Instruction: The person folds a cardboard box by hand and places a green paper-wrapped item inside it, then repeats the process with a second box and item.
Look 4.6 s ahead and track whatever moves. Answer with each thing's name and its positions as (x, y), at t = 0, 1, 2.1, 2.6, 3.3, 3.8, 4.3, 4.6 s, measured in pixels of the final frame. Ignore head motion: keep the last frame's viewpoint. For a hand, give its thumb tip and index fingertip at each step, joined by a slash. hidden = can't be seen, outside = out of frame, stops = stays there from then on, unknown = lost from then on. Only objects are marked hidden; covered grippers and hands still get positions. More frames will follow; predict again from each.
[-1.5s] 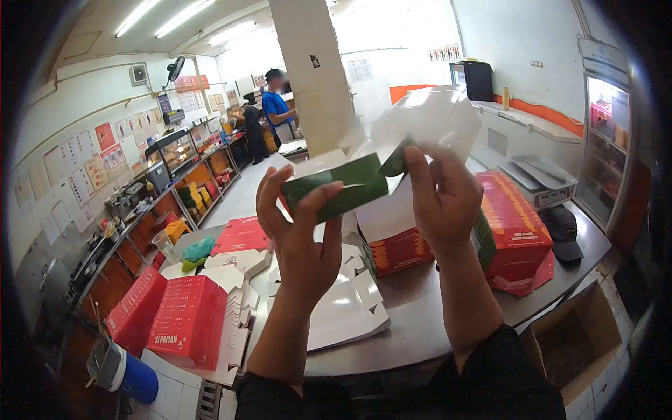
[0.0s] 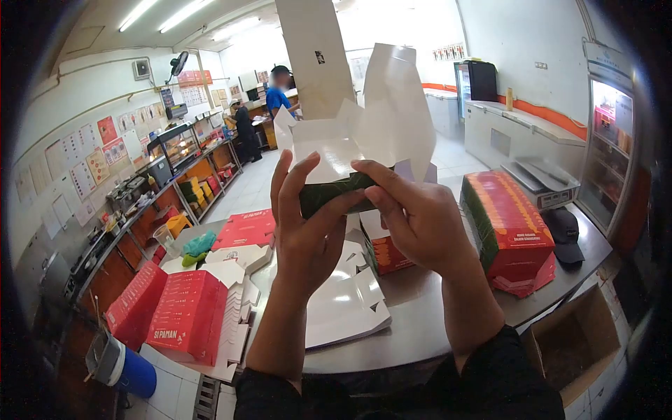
red and green cardboard food box with white lid: (355, 163) (369, 174) (361, 147) (321, 156) (314, 168) (400, 211) (389, 208) (395, 216)
left hand: (339, 209)/(357, 196) (353, 220)/(357, 200) (283, 185)/(254, 169) (238, 199)/(269, 161) (348, 228)/(261, 163) (385, 295)/(396, 215) (376, 286)/(381, 218) (380, 305)/(409, 242)
right hand: (371, 193)/(361, 163) (390, 168)/(387, 168) (431, 142)/(416, 167) (420, 150)/(400, 179) (415, 220)/(378, 175) (426, 163)/(388, 143) (428, 173)/(387, 148) (402, 195)/(374, 159)

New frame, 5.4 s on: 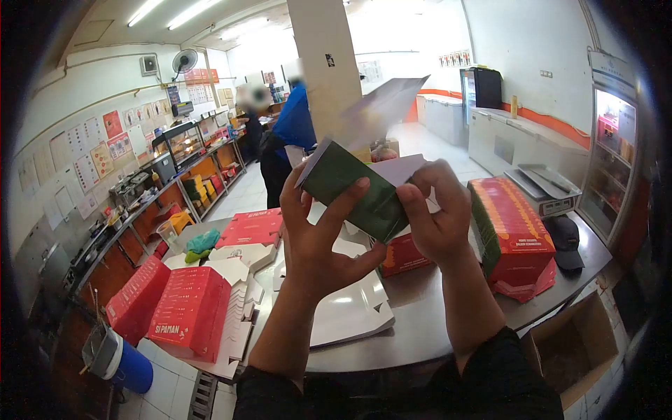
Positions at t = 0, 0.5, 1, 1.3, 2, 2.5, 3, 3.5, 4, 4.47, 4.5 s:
red and green cardboard food box with white lid: (365, 178) (368, 186) (351, 177) (356, 177) (359, 188) (406, 213) (407, 224) (408, 227) (392, 213) stops
left hand: (373, 235)/(362, 181) (376, 242)/(372, 192) (358, 221)/(347, 189) (361, 227)/(358, 194) (374, 243)/(368, 207) (387, 278)/(411, 253) (380, 294)/(417, 262) (382, 311)/(418, 278) (376, 285)/(398, 248) stops
right hand: (398, 188)/(405, 183) (386, 199)/(372, 203) (381, 186)/(404, 194) (370, 200)/(394, 200) (374, 205)/(380, 200) (435, 160)/(422, 194) (428, 164)/(422, 187) (416, 161)/(409, 188) (404, 195)/(407, 201) (413, 182)/(402, 196) (411, 185)/(402, 197)

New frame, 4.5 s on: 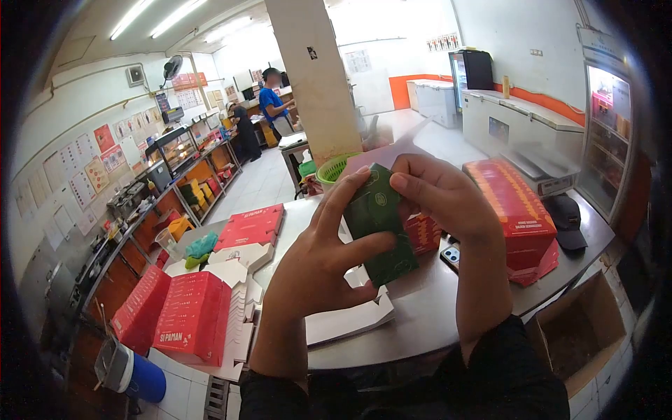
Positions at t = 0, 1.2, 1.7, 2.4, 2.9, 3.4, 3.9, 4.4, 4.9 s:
red and green cardboard food box with white lid: (378, 205) (388, 196) (377, 192) (360, 181) (389, 153) (369, 144) (385, 200) (380, 196) (393, 198)
stack of nested open red and green boxes: (422, 231) (422, 231) (422, 231) (422, 231) (422, 231) (410, 229) (380, 253) (363, 256) (359, 259)
left hand: (372, 279)/(387, 247) (366, 264)/(380, 242) (362, 253)/(377, 235) (373, 227)/(350, 185) (388, 229)/(343, 178) (394, 244)/(374, 233) (398, 247)/(394, 230) (394, 247)/(390, 233) (393, 247)/(388, 232)
right hand: (395, 174)/(387, 188) (395, 216)/(403, 222) (380, 202)/(372, 201) (377, 202)/(365, 158) (416, 167)/(420, 170) (405, 148)/(401, 165) (421, 186)/(420, 197) (411, 185)/(415, 196) (410, 173)/(420, 183)

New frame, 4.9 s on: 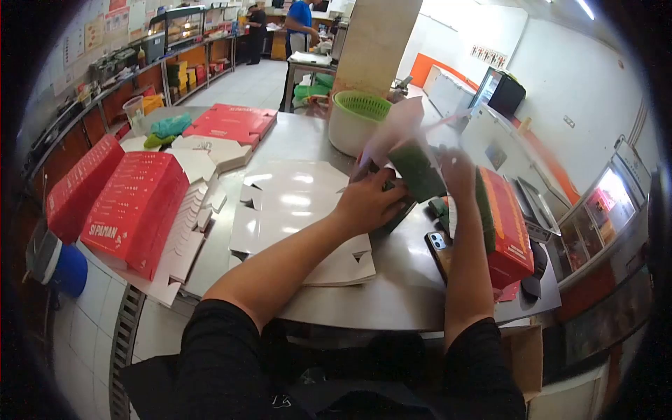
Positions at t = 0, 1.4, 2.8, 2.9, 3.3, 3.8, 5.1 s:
red and green cardboard food box with white lid: (415, 160) (399, 162) (399, 155) (399, 155) (398, 154) (399, 155) (409, 147)
stack of nested open red and green boxes: (394, 208) (390, 220) (390, 216) (392, 216) (394, 217) (395, 214) (415, 213)
left hand: (400, 209)/(403, 191) (404, 213)/(405, 197) (400, 210)/(402, 195) (400, 210)/(402, 196) (400, 204)/(397, 193) (398, 206)/(396, 190) (400, 209)/(385, 171)
right hand: (447, 146)/(445, 160) (401, 169)/(410, 157) (398, 168)/(407, 163) (398, 170)/(406, 165) (397, 171)/(407, 166) (401, 175)/(409, 171) (396, 166)/(399, 157)

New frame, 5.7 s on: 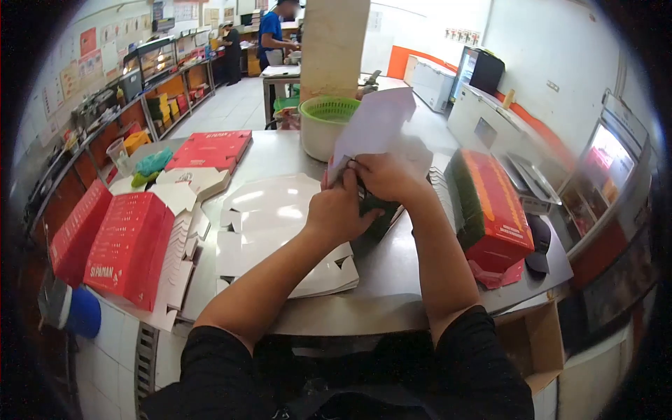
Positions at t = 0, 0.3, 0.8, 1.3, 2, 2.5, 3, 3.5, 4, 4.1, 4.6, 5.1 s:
red and green cardboard food box with white lid: (376, 152) (386, 151) (392, 148) (384, 156) (379, 153) (382, 153) (381, 151) (377, 151) (367, 146) (365, 145) (365, 147) (369, 152)
stack of nested open red and green boxes: (380, 215) (382, 215) (394, 202) (386, 209) (379, 199) (385, 200) (390, 204) (383, 209) (374, 207) (372, 206) (369, 212) (368, 212)
left hand: (378, 216)/(346, 171) (384, 217)/(348, 163) (370, 197)/(352, 160) (360, 178)/(334, 162) (366, 207)/(334, 159) (363, 210)/(338, 165) (373, 214)/(347, 169) (377, 214)/(359, 184) (371, 204)/(352, 181) (370, 206)/(357, 183) (371, 202)/(369, 192) (371, 202)/(370, 191)
right hand: (354, 166)/(359, 167) (343, 159)/(352, 172) (423, 136)/(429, 137) (429, 155)/(425, 151) (405, 178)/(406, 163) (412, 179)/(416, 175) (392, 159)/(401, 144) (348, 164)/(348, 151) (343, 171)/(341, 160) (346, 167)/(348, 151) (345, 163)/(366, 166) (352, 160)/(367, 163)

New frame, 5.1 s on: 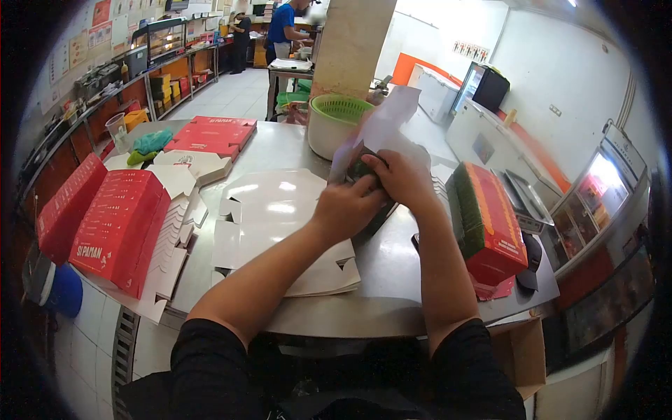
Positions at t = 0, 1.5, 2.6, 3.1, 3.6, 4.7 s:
red and green cardboard food box with white lid: (383, 155) (373, 153) (378, 155) (388, 164) (393, 170) (391, 157)
stack of nested open red and green boxes: (376, 215) (377, 211) (379, 211) (383, 228) (391, 225) (388, 211)
left hand: (380, 205)/(381, 194) (377, 208)/(377, 190) (379, 206)/(377, 198) (388, 217)/(391, 209) (387, 221)/(384, 201) (374, 211)/(363, 166)
right hand: (366, 161)/(379, 166) (373, 170)/(374, 146) (373, 177)/(386, 175) (376, 187)/(397, 190) (396, 192)/(410, 193) (394, 151)/(391, 160)

